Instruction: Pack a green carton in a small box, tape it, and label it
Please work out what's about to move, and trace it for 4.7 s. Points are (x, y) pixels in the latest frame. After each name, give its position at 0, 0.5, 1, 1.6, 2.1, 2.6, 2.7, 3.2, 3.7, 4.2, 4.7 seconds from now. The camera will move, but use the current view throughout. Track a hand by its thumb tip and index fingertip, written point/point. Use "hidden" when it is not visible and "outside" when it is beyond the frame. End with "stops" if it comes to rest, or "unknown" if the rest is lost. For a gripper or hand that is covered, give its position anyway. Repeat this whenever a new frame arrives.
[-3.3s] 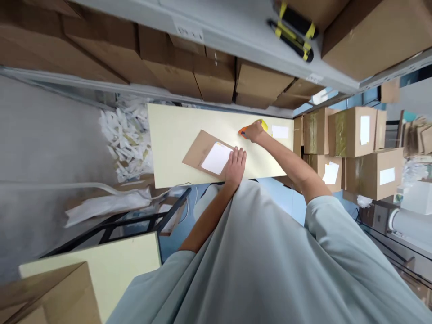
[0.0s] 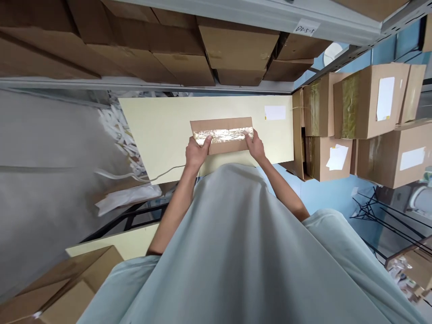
small cardboard box: (222, 135) (225, 127) (228, 125) stops
white shipping label: (275, 112) (275, 112) (275, 112) (275, 112) (272, 111) (274, 112) (273, 111) (285, 113) (289, 115) (297, 126) (288, 122)
left hand: (209, 134)/(201, 139) (213, 146)/(204, 138) unknown
right hand: (245, 129)/(247, 129) (244, 142)/(248, 130) (259, 137)/(257, 127) (262, 120)/(261, 117) (259, 120)/(259, 117) (262, 116)/(259, 116) (263, 114)/(259, 115) (288, 113)/(282, 117) (290, 118)/(286, 122) (296, 132)/(291, 135) (268, 139)/(264, 137)

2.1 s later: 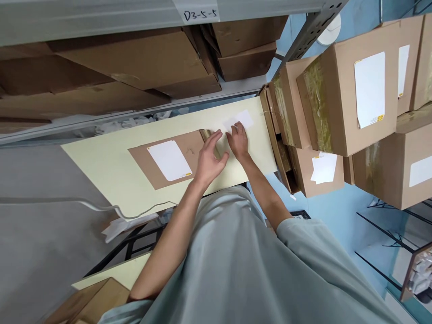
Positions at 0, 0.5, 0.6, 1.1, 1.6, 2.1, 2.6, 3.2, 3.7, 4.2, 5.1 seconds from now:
white shipping label: (238, 121) (241, 122) (239, 121) (253, 121) (259, 122) (269, 136) (232, 153) (141, 229) (78, 254) outside outside
left hand: (226, 152)/(224, 132) (223, 149)/(222, 132) (223, 146)/(223, 129) (247, 136)/(249, 118) (250, 134)/(250, 118) (248, 136)/(246, 121) (231, 164)/(230, 164) (147, 219)/(149, 219) (70, 221)/(77, 219) (45, 291)/(74, 262) (3, 306)/(32, 284)
right hand: (228, 133)/(228, 128) (231, 127)/(228, 127) (230, 125)/(227, 126) (258, 121)/(255, 124) (264, 124)/(262, 128) (272, 142)/(269, 145) (225, 168)/(223, 164) (165, 203)/(187, 187) (121, 237)/(154, 221) (4, 278)/(91, 236) outside/(43, 273)

